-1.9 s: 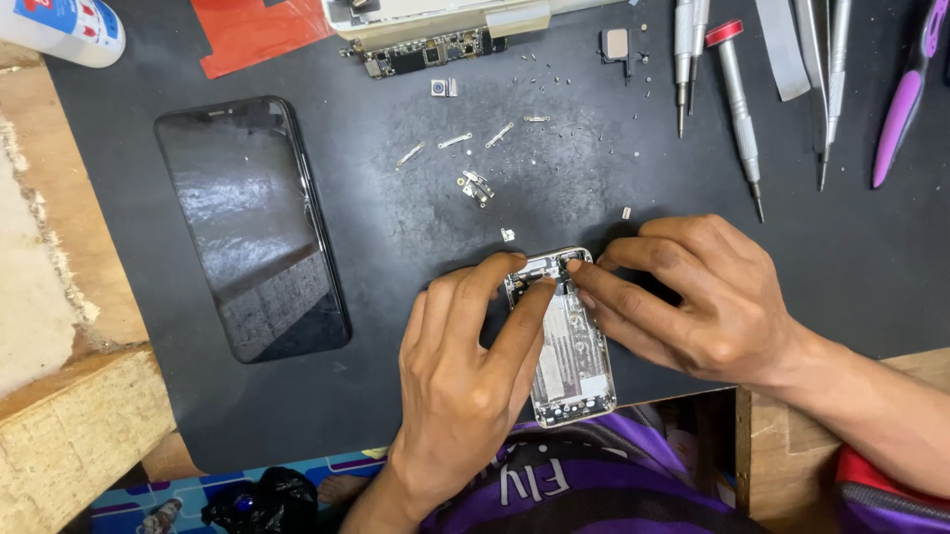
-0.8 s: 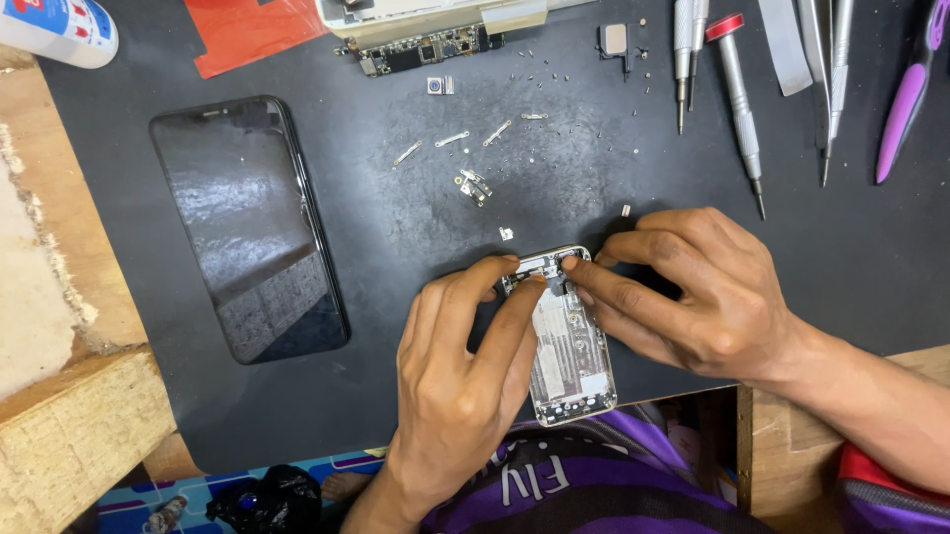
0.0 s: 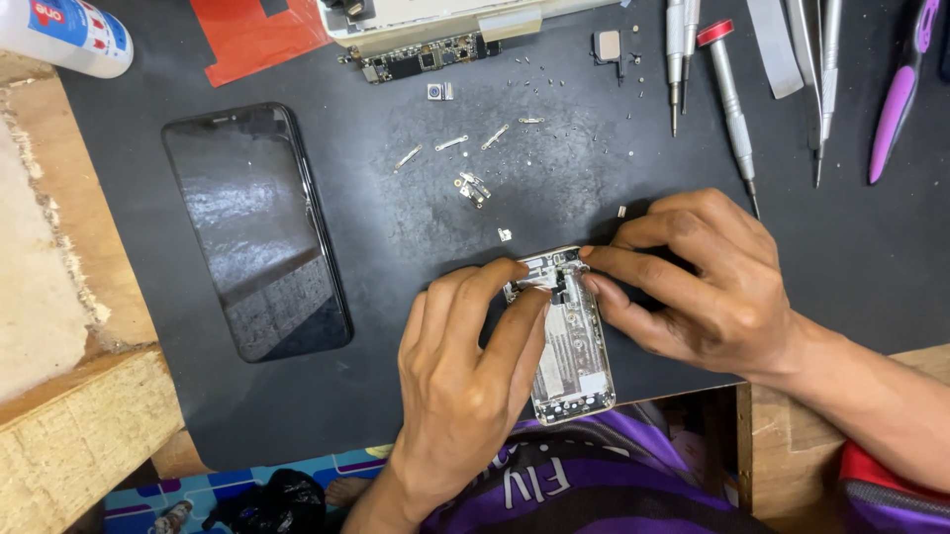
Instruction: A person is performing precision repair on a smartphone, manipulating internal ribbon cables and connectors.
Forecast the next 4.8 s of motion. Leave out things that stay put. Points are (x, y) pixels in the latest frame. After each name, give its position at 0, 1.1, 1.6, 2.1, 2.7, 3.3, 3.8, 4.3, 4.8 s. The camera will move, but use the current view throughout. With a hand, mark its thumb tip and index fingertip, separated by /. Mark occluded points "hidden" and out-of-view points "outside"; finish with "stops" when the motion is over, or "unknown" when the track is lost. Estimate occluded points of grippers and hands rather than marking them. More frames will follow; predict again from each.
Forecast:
small thin metal bracket: (580, 267) (615, 223) (626, 221) stops
left hand: (540, 294)/(540, 289) (540, 306)/(536, 302) (545, 314)/(532, 296) (540, 312)/(520, 288) (526, 297)/(519, 284) (547, 311)/(533, 299) (533, 299)/(529, 287) (532, 297)/(542, 278) (529, 303)/(551, 283)
right hand: (585, 273)/(591, 255) (620, 219)/(641, 214) (564, 333)/(584, 294) (563, 303)/(584, 289) (565, 303)/(570, 285) (565, 316)/(549, 285) (564, 300)/(574, 272) (577, 286)/(576, 261) (573, 279)/(570, 261)

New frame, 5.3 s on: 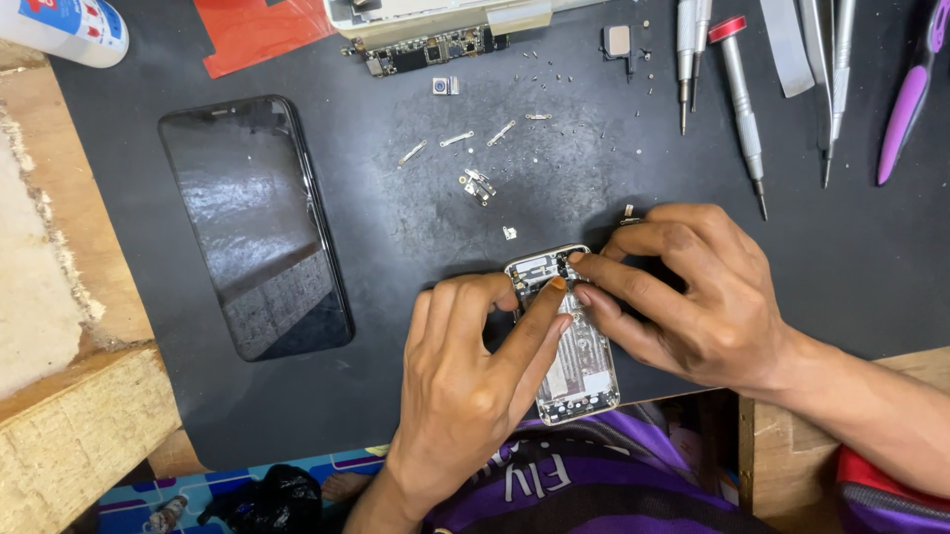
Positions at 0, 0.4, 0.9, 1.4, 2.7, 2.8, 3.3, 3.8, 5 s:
left hand: (560, 313)/(557, 282) (559, 314)/(558, 283) (554, 310)/(557, 278) (530, 301)/(556, 274) (568, 323)/(567, 282) (573, 324)/(570, 282) (583, 328)/(576, 273) (584, 326)/(577, 270) (586, 325)/(567, 274)
right hand: (581, 285)/(582, 258) (581, 285)/(583, 259) (578, 295)/(582, 271) (582, 288)/(585, 263) (599, 266)/(595, 256) (599, 269)/(596, 256) (601, 268)/(595, 261) stops

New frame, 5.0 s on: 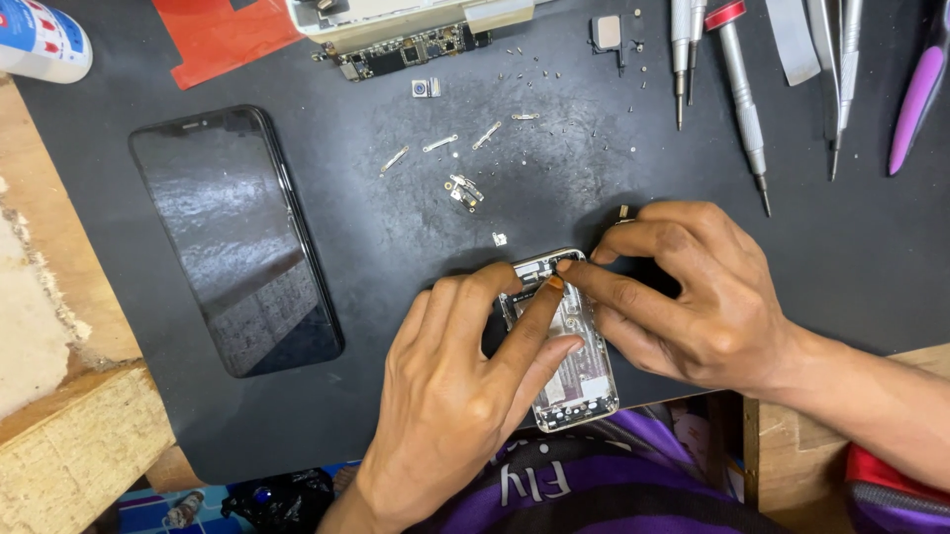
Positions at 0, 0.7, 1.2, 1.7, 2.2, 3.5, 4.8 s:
left hand: (578, 332)/(556, 282) (569, 321)/(542, 270) (548, 345)/(501, 314) (536, 322)/(509, 311) (550, 338)/(527, 304) (538, 318)/(511, 295) (535, 320)/(503, 302)
right hand: (599, 274)/(573, 261) (574, 311)/(583, 294) (571, 297)/(580, 282) (573, 294)/(583, 277) (566, 296)/(576, 280) (569, 298)/(569, 284) (572, 285)/(563, 268)

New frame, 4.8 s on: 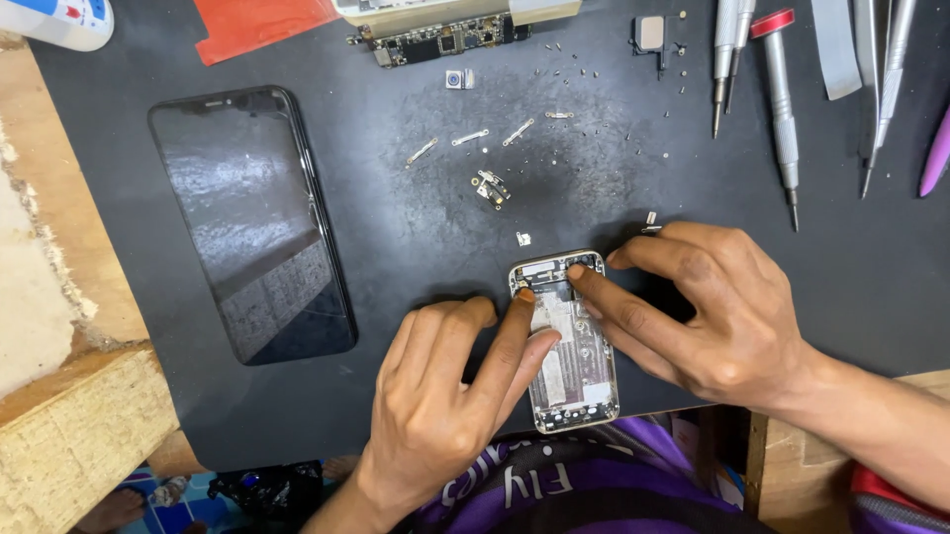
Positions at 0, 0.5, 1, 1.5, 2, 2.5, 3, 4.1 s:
black ribbon cable: (554, 286) (565, 287) (572, 283) (572, 279) (573, 282) (574, 275) hidden hidden
left hand: (553, 325)/(522, 305) (584, 344)/(548, 291) (599, 348)/(555, 287) (606, 342)/(555, 292) (612, 351)/(558, 290) (616, 357)/(558, 288) (619, 354)/(567, 283) (624, 356)/(562, 285)
right hand: (591, 291)/(584, 273) (591, 295)/(579, 274) (611, 287)/(595, 276) (609, 292)/(593, 275) (597, 288)/(582, 275) (604, 300)/(595, 279) (607, 280)/(591, 266) (618, 279)/(595, 263)

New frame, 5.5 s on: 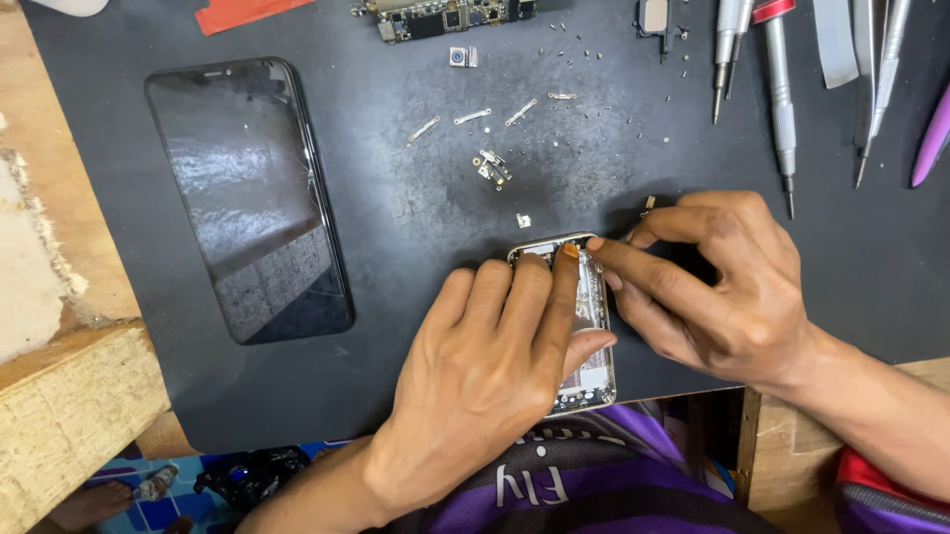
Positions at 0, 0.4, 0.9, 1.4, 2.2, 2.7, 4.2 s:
left hand: (623, 329)/(565, 249) (634, 342)/(554, 284) (637, 375)/(563, 245) (636, 375)/(563, 254) (639, 382)/(558, 249) (642, 391)/(561, 257) (641, 383)/(564, 245)
right hand: (619, 262)/(602, 245) (612, 262)/(596, 245) (611, 263)/(599, 246) (611, 259)/(594, 247) (615, 260)/(599, 246) (607, 265)/(596, 248) (601, 273)/(598, 250)

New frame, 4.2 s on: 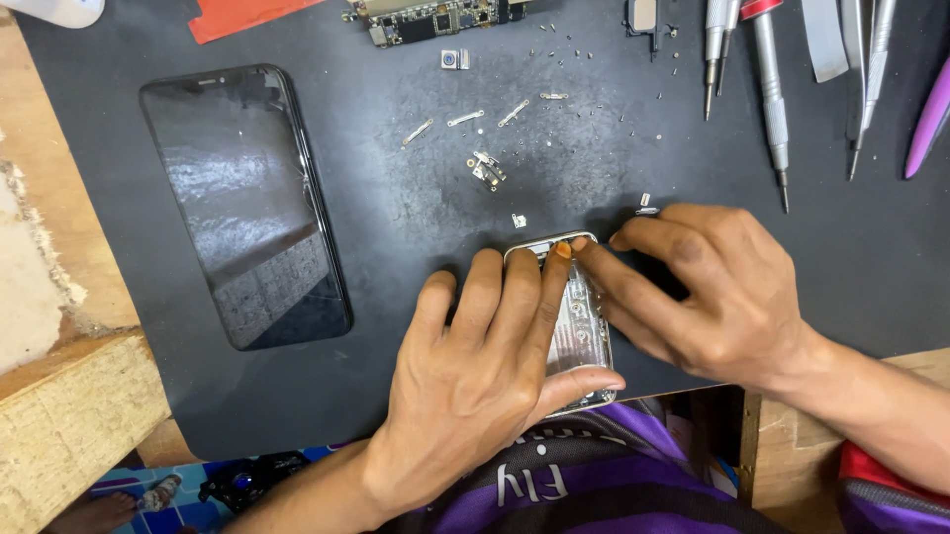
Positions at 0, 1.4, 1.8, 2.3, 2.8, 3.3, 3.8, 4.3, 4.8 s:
small thin metal bracket: (647, 211) (647, 211) (647, 211) (647, 211) (646, 214) (617, 236) (585, 254) (576, 262) (583, 250)
left hand: (635, 379)/(555, 243) (628, 386)/(550, 244) (631, 383)/(544, 248) (632, 381)/(553, 249) (634, 382)/(557, 253) (632, 381)/(558, 255) (596, 319)/(554, 255) (587, 297)/(558, 261) (563, 258)/(561, 263)
right hand: (593, 270)/(589, 248) (565, 238)/(582, 231) (565, 233)/(589, 232) (677, 191)/(680, 186) (654, 218)/(671, 209) (629, 238)/(645, 229) (588, 252)/(606, 240) (581, 275)/(600, 256) (590, 255)/(603, 228)

